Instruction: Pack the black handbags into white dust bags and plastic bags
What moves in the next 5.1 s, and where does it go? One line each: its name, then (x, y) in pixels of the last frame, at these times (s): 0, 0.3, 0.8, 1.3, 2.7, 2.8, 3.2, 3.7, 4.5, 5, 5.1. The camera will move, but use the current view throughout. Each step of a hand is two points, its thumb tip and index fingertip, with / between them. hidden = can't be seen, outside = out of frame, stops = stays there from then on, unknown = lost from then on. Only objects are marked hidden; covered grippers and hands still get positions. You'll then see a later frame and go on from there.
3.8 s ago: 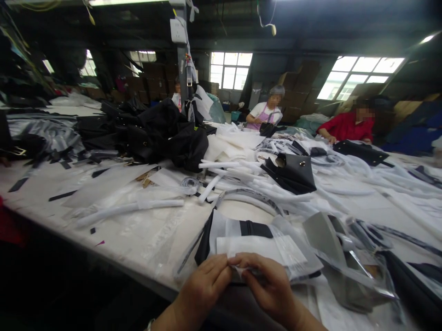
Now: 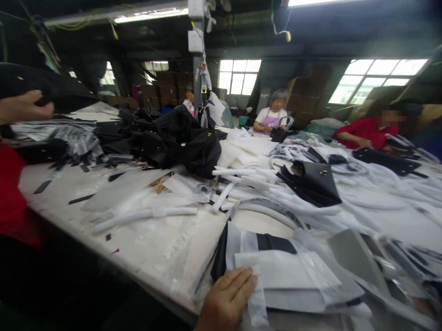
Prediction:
left hand: (243, 294)/(257, 280) (236, 291)/(258, 279) (234, 300)/(259, 279) (236, 299)/(260, 280) (237, 290)/(253, 269) (237, 289)/(252, 268) (235, 287)/(251, 264) (241, 287)/(258, 278) (243, 293)/(259, 280) (246, 298)/(257, 284) (246, 298)/(257, 286)

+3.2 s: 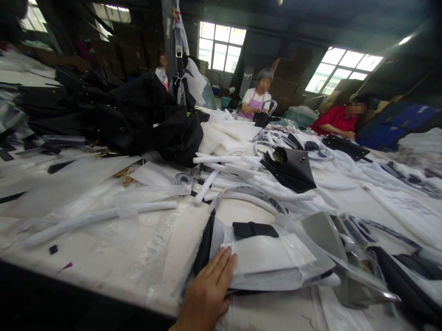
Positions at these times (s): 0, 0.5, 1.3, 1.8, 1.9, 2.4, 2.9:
white dust bag in clear plastic sleeve: (266, 254) (266, 257) (269, 260) (269, 264) (269, 262) (267, 257) (270, 257)
left hand: (219, 282)/(235, 258) (226, 285)/(243, 273) (228, 290)/(244, 275) (232, 297)/(242, 279) (232, 298)/(242, 281) (226, 298)/(236, 286) (224, 299)/(234, 287)

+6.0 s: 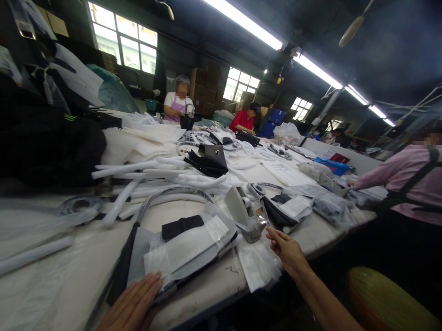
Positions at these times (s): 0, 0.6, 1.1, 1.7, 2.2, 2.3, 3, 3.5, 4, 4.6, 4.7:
piece of clear tape: (267, 226) (266, 238) (185, 298) (157, 274) (158, 271) (158, 271) (161, 260) hidden hidden hidden hidden
left hand: (153, 311)/(161, 282) (148, 310)/(161, 284) (135, 309)/(160, 283) (138, 304)/(158, 279) (138, 302)/(156, 279) (136, 302)/(156, 279) (137, 297)/(154, 280) (138, 302)/(158, 281) (137, 303)/(158, 279) (140, 300)/(158, 278) (140, 299)/(158, 278)
right hand: (267, 230)/(268, 230) (265, 236)/(268, 240) (187, 297)/(189, 299) (162, 274)/(165, 271) (160, 271)/(162, 266) (161, 272)/(162, 263) (154, 255)/(163, 237) (152, 255)/(140, 222) (157, 277)/(137, 230) (152, 266)/(138, 225) (156, 271)/(139, 226)

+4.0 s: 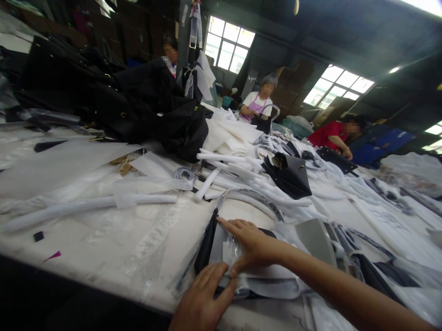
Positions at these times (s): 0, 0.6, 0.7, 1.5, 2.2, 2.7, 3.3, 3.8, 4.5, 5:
black handbag in white wrapping: (231, 246) (231, 246) (231, 246) (231, 246) (278, 261) (287, 251) (290, 257) stops
white dust bag in clear plastic sleeve: (262, 270) (262, 270) (262, 270) (262, 270) (264, 261) hidden hidden hidden hidden hidden
coiled strap in clear plastic: (184, 177) (184, 177) (184, 177) (184, 177) (184, 177) (184, 177) (184, 177) (191, 179) outside (362, 251)
left hand: (224, 292)/(237, 279) (222, 289)/(236, 278) (222, 288)/(236, 278) (221, 290)/(235, 278) (224, 220)/(220, 217) (260, 281)/(256, 242) (255, 234)/(250, 218) (203, 176)/(200, 172) unknown
right hand: (234, 276)/(220, 217) (233, 262)/(222, 214) (235, 269)/(223, 215) (231, 255)/(225, 212) unknown

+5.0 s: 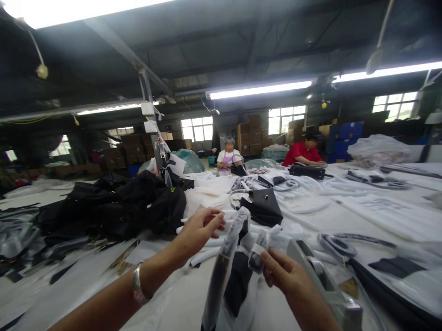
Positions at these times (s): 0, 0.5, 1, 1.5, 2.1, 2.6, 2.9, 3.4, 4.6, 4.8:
black handbag in white wrapping: (232, 280) (232, 285) (233, 286) (209, 276) (205, 279) (204, 282) (204, 283) (202, 282) (199, 292) (198, 292)
coiled strap in clear plastic: (258, 256) (239, 238) (232, 237) (210, 231) (209, 236) (210, 236) (209, 236) (209, 237) (205, 240) (206, 240)
small beige strip: hidden hidden hidden hidden hidden hidden hidden hidden (253, 300) (230, 261)
left hand: (230, 218)/(229, 223) (230, 230)/(238, 246) (226, 237)/(231, 239) (206, 230)/(206, 232) (203, 235)/(207, 236) (204, 235)/(209, 235) (203, 235)/(208, 235) (202, 236)/(208, 236) stops
right hand: (260, 251)/(263, 272) (238, 240)/(231, 253) (261, 234)/(258, 238) (261, 256)/(263, 252) (263, 257)/(265, 252) (266, 255)/(268, 249) (272, 260)/(273, 255) (269, 259)/(270, 253) (266, 305)/(267, 305) (242, 263)/(241, 262)

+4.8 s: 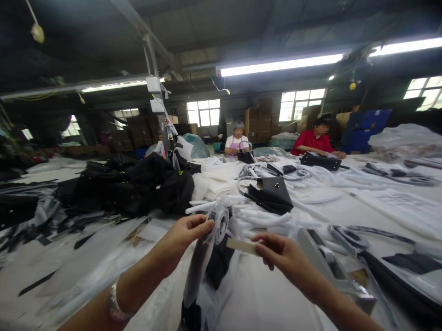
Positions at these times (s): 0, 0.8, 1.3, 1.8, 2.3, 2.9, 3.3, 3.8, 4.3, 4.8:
black handbag in white wrapping: (211, 271) (220, 268) (220, 270) (219, 270) (215, 275) (212, 273) (212, 269) (221, 268) (224, 276) (224, 277)
coiled strap in clear plastic: (221, 224) (225, 217) stops
small beige strip: (242, 246) (226, 225) hidden hidden hidden hidden hidden hidden hidden hidden
left hand: (215, 222)/(221, 224) (226, 224)/(227, 221) (227, 226)/(225, 221) (226, 228)/(228, 216) (224, 229)/(211, 214) (224, 230)/(219, 216) (223, 229)/(218, 213) (225, 230)/(218, 223) (225, 230)/(224, 222) (217, 233)/(220, 219)
right hand: (255, 249)/(253, 247) (230, 224)/(231, 230) (223, 222)/(225, 227) (228, 220)/(217, 220) (227, 222)/(215, 221) (227, 223)/(216, 216) (231, 218)/(219, 221) (227, 229)/(225, 222) (226, 224)/(230, 219) (220, 228)/(226, 229)

